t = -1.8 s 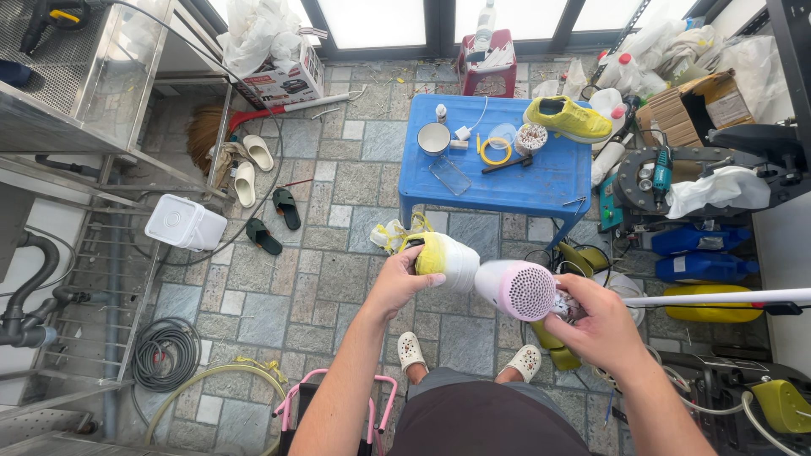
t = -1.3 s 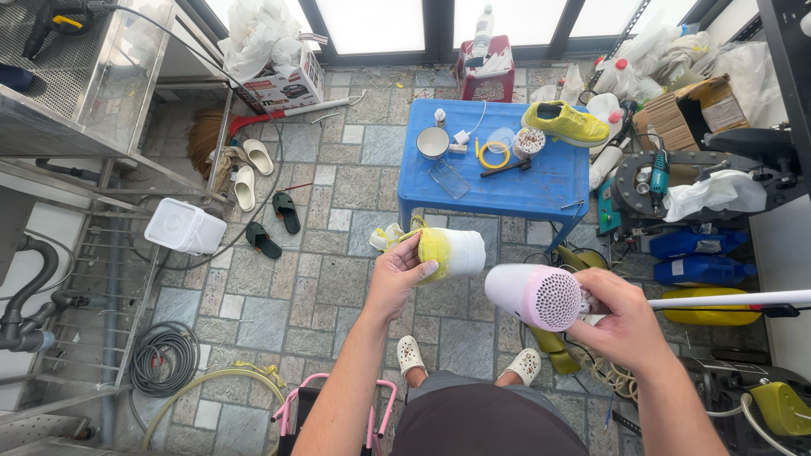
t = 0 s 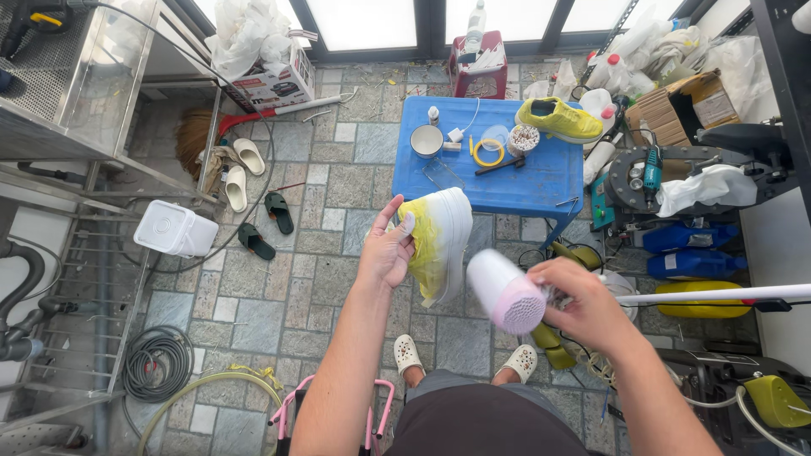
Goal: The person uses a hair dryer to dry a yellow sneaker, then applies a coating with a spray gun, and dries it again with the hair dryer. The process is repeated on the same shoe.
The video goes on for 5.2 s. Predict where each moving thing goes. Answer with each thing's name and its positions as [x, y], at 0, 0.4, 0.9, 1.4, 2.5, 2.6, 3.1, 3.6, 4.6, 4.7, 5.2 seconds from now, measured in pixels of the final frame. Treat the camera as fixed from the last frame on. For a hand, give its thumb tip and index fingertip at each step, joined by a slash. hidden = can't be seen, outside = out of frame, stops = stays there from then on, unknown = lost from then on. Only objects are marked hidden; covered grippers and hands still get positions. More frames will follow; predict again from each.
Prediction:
yellow sneaker with white sole: [437, 241] [430, 236] [420, 228] [425, 227] [417, 239] [417, 245] [426, 260] [414, 268] [387, 290] [386, 287] [384, 276]
pink and white hair dryer: [507, 293] [495, 312] [495, 293] [488, 296] [491, 292] [501, 278] [541, 228] [511, 256] [489, 263] [476, 274] [508, 238]
left hand: [409, 216]/[401, 198] [394, 211]/[383, 202] [383, 204]/[380, 204] [394, 209]/[387, 205] [405, 200]/[391, 199] [411, 209]/[392, 202] [390, 252]/[393, 218] [376, 267]/[379, 225] [338, 302]/[338, 252] [341, 302]/[339, 252] [330, 288]/[329, 241]
right hand: [534, 306]/[534, 280] [524, 319]/[512, 294] [522, 300]/[519, 278] [515, 305]/[509, 283] [512, 318]/[507, 288] [519, 306]/[518, 282] [543, 259]/[555, 246] [520, 289]/[521, 268] [495, 296]/[502, 286] [487, 309]/[487, 288] [508, 271]/[525, 261]

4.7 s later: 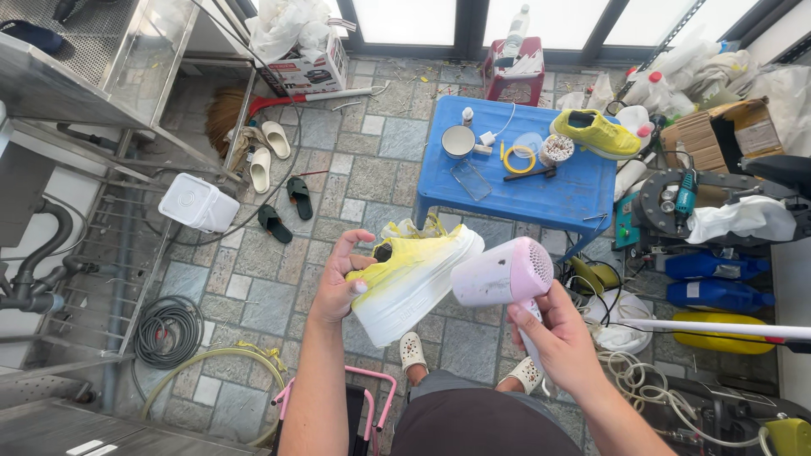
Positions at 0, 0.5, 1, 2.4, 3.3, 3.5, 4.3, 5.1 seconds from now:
yellow sneaker with white sole: [411, 277] [410, 266] [413, 261] [425, 257] [429, 255] stops
pink and white hair dryer: [506, 275] [542, 242] [514, 255] [513, 260] [537, 252] [543, 249] [518, 270] [542, 241]
left hand: [365, 287]/[366, 237] [356, 272]/[357, 225] [378, 265]/[374, 220] [421, 235]/[412, 210] [385, 247]/[389, 220] [382, 245]/[386, 218] [399, 241]/[400, 216] [385, 242]/[391, 216]
right hand: [514, 312]/[515, 290] [538, 276]/[557, 267] [526, 292]/[525, 267] [520, 301]/[525, 278] [533, 294]/[542, 273] [536, 288]/[546, 266] [520, 308]/[515, 284] [539, 286]/[550, 262]

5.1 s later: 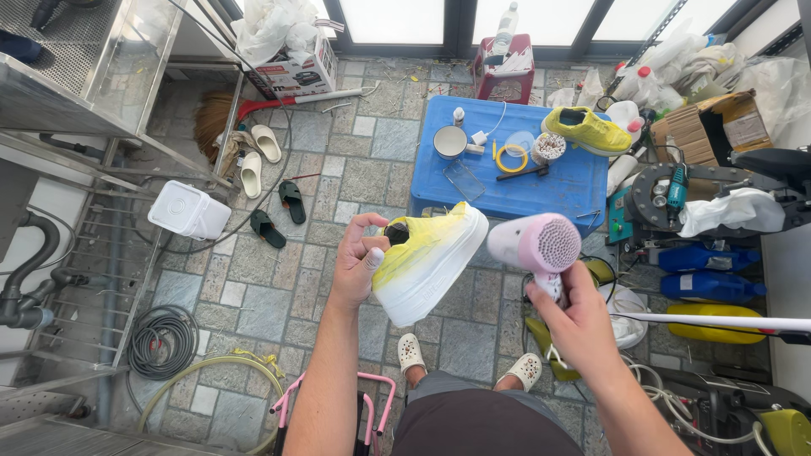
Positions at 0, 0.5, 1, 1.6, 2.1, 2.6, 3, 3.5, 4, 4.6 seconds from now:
yellow sneaker with white sole: [427, 260] [425, 263] [415, 274] [413, 273] [416, 261] [411, 240] [386, 234] [359, 221] [364, 227] [353, 224]
pink and white hair dryer: [535, 244] [523, 266] [560, 242] [553, 256] [534, 264] [478, 314] [487, 326] [451, 308] [475, 326] [478, 321]
left hand: [379, 251]/[383, 224] [374, 252]/[380, 225] [336, 256]/[353, 227] [347, 257]/[355, 231] [421, 223]/[401, 206] [392, 213]/[376, 179] [346, 197]/[335, 178] [333, 188]/[313, 164] [314, 190]/[307, 181] [289, 193]/[301, 186]
right hand: [534, 290]/[543, 265] [529, 307]/[530, 280] [560, 282]/[559, 265] [562, 299]/[552, 283] [540, 307]/[540, 280] [514, 323]/[505, 297] [507, 327]/[495, 303] [480, 305]/[465, 285] [505, 320]/[483, 300] [505, 321]/[489, 301]

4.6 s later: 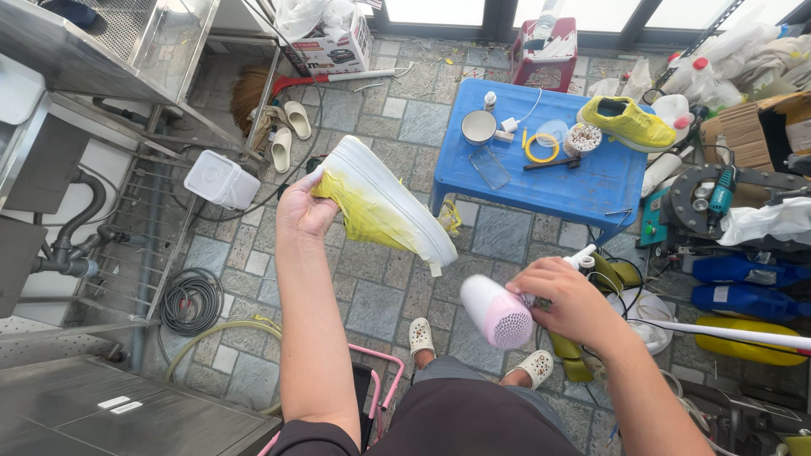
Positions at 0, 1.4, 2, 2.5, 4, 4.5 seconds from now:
yellow sneaker with white sole: [379, 203] [433, 244] [405, 259] [430, 258] [485, 273] [480, 255]
pink and white hair dryer: [497, 312] [550, 241] [542, 236] [542, 233] [624, 214] [611, 202]
left hand: [318, 167]/[330, 161] [437, 224]/[414, 189] [383, 266]/[389, 248] [381, 295]/[390, 277] [412, 306]/[430, 298] [444, 305]/[446, 282]
right hand: [525, 314]/[510, 292] [570, 274]/[567, 254] [552, 268]/[551, 242] [556, 269]/[557, 241] [653, 230]/[637, 207] [620, 237]/[635, 208]

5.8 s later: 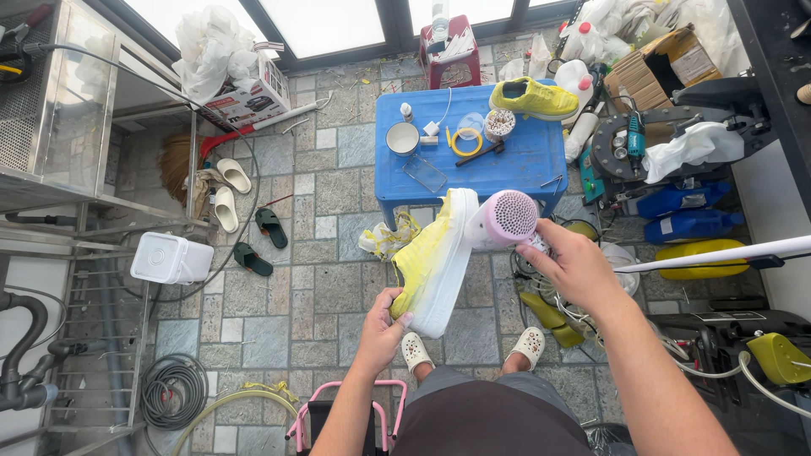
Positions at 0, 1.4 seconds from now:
pink and white hair dryer: [503, 220] [474, 263]
left hand: [411, 315]/[410, 291] [412, 293]/[412, 271]
right hand: [521, 249]/[528, 230] [495, 292]/[491, 266]

